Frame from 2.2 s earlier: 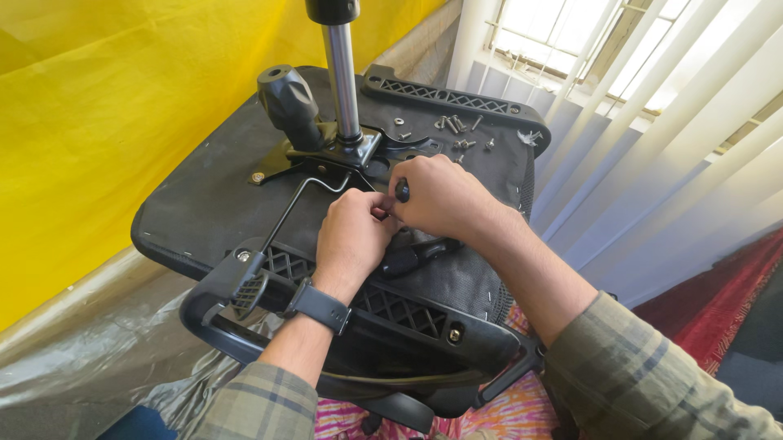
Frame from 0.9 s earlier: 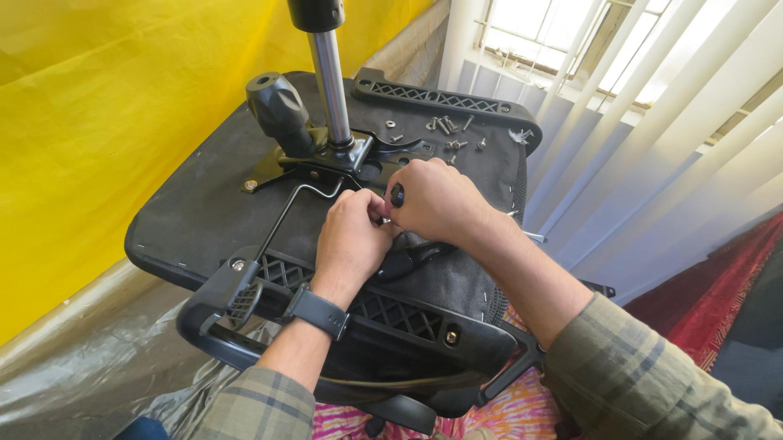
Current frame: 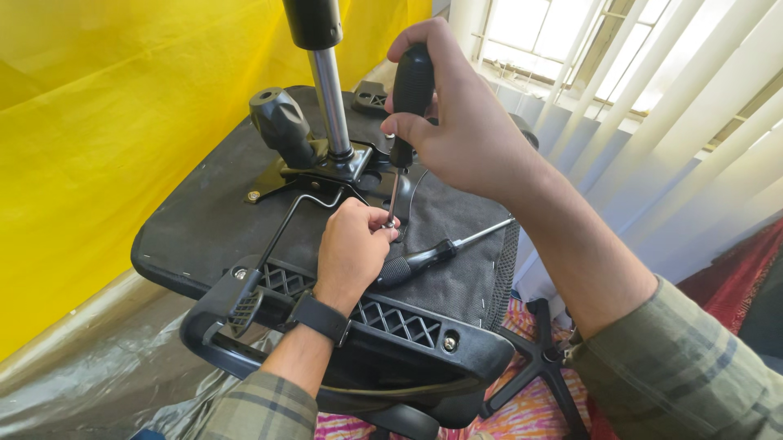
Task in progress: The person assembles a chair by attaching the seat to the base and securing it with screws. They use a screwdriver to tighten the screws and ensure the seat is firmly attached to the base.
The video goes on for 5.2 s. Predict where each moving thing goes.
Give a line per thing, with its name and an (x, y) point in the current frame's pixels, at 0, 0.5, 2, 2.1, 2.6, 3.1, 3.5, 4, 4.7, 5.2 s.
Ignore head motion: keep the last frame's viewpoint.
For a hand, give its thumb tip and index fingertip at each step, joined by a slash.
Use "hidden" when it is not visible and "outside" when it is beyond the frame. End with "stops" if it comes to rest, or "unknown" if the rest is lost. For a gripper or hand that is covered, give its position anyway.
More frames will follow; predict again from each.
black-handled screwdriver: (407, 122) (394, 130) (374, 131) (371, 126) (382, 127) (371, 140) (377, 126) (401, 122) (390, 127) (384, 131)
right hand: (389, 123)/(395, 58) (360, 145)/(386, 76) (355, 160)/(357, 152) (362, 159)/(355, 157) (349, 163)/(362, 152) (353, 180)/(366, 157) (373, 154)/(357, 153) (379, 154)/(385, 130) (367, 157)/(365, 151) (363, 173)/(374, 143)

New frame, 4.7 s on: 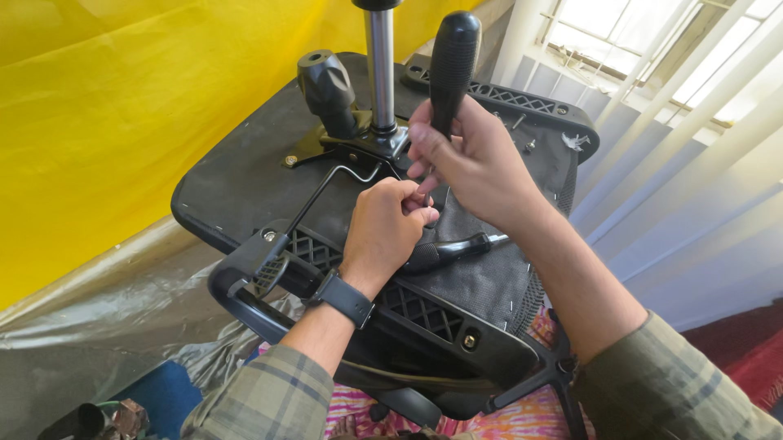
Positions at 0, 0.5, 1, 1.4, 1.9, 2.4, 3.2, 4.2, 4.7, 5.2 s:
black-handled screwdriver: (445, 100) (438, 104) (426, 100) (436, 101) (439, 101) (445, 104) (450, 105) (436, 106) (434, 110) (423, 105)
right hand: (416, 131)/(414, 123) (408, 147)/(424, 116) (410, 138)/(435, 125) (429, 132)/(410, 119) (425, 133)/(415, 115) (416, 145)/(425, 107) (432, 140)/(409, 125) (412, 147)/(433, 121) (412, 148)/(435, 121) (410, 147)/(427, 127)

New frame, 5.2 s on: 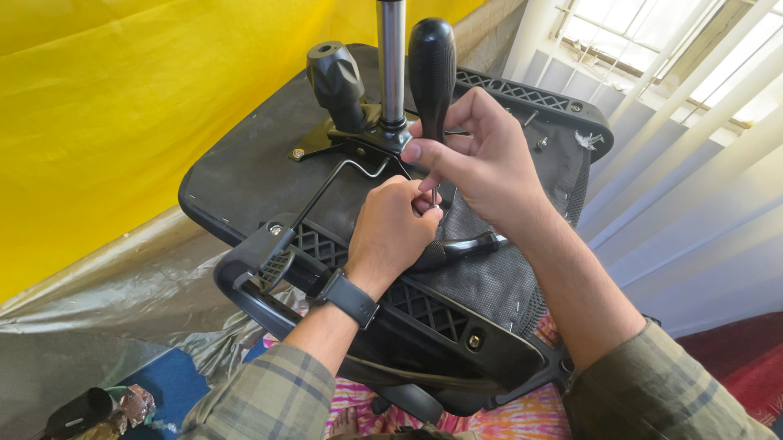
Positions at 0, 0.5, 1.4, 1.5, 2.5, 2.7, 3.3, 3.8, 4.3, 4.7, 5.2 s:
black-handled screwdriver: (432, 100) (440, 99) (448, 97) (448, 94) (449, 104) (452, 98) (459, 98) (460, 106) (465, 101) (456, 97) (466, 96)
right hand: (417, 143)/(435, 122) (427, 137)/(426, 120) (425, 139)/(430, 114) (437, 132)/(420, 118) (419, 151)/(434, 114) (439, 135)/(421, 115) (439, 131)/(423, 115) (429, 141)/(427, 122) (426, 144)/(445, 118) (428, 140)/(426, 126) (457, 134)/(425, 126)

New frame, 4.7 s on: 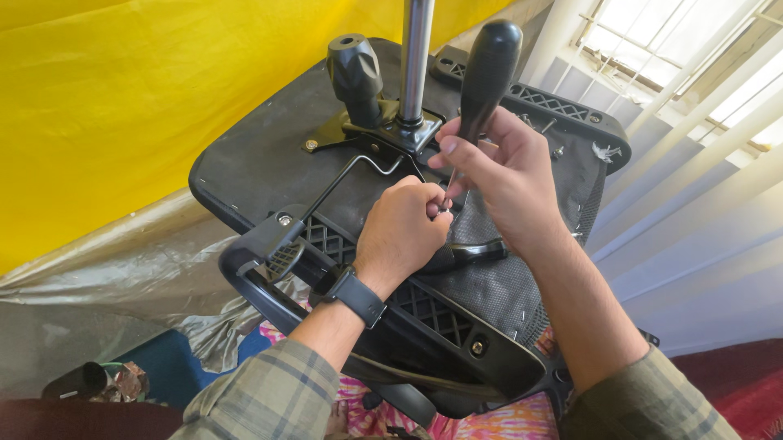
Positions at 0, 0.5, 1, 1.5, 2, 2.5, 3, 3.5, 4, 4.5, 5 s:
black-handled screwdriver: (481, 100) (492, 100) (477, 102) (473, 104) (481, 96) (481, 101) (481, 103) (482, 105) (447, 110) (483, 103) (466, 109)
right hand: (449, 142)/(448, 128) (480, 137)/(446, 127) (440, 144)/(448, 123) (445, 141)/(455, 127) (466, 135)/(454, 123) (473, 128)/(446, 121) (452, 139)/(451, 120) (448, 144)/(464, 124) (440, 150)/(450, 130) (476, 136)/(453, 125) (452, 148)/(437, 128)

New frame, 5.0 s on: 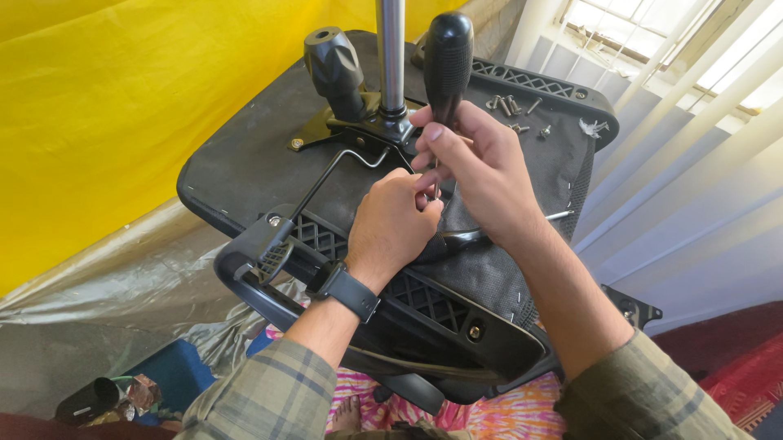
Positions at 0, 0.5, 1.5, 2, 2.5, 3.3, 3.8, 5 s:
black-handled screwdriver: (445, 92) (460, 88) (471, 86) (452, 84) (464, 90) (446, 96) (442, 87) (412, 97)
right hand: (433, 133)/(417, 114) (433, 131)/(451, 108) (452, 123)/(434, 106) (428, 125)/(430, 103) (427, 129)/(449, 103) (425, 132)/(437, 114) (435, 132)/(422, 115) (411, 141)/(413, 124)

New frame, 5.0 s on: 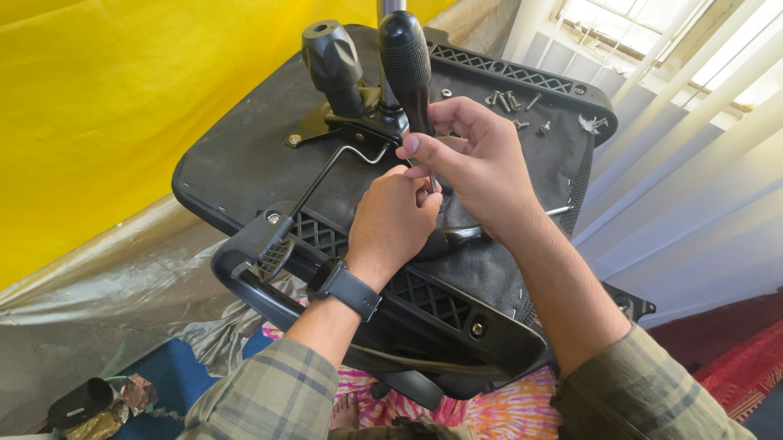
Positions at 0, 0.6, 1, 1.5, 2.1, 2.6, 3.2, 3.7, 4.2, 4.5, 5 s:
black-handled screwdriver: (412, 93) (413, 98) (413, 108) (456, 92) (475, 86) (472, 82) (493, 85) (477, 84) (490, 91) (495, 85) (500, 85)
right hand: (412, 138)/(413, 120) (413, 143)/(410, 123) (403, 152)/(432, 130) (443, 129)/(421, 122) (436, 124)/(444, 110) (443, 128)/(440, 114) (474, 116)/(455, 109) (445, 115)/(447, 108) (447, 125)/(465, 98) (476, 119)/(451, 113) (457, 110)/(465, 98)

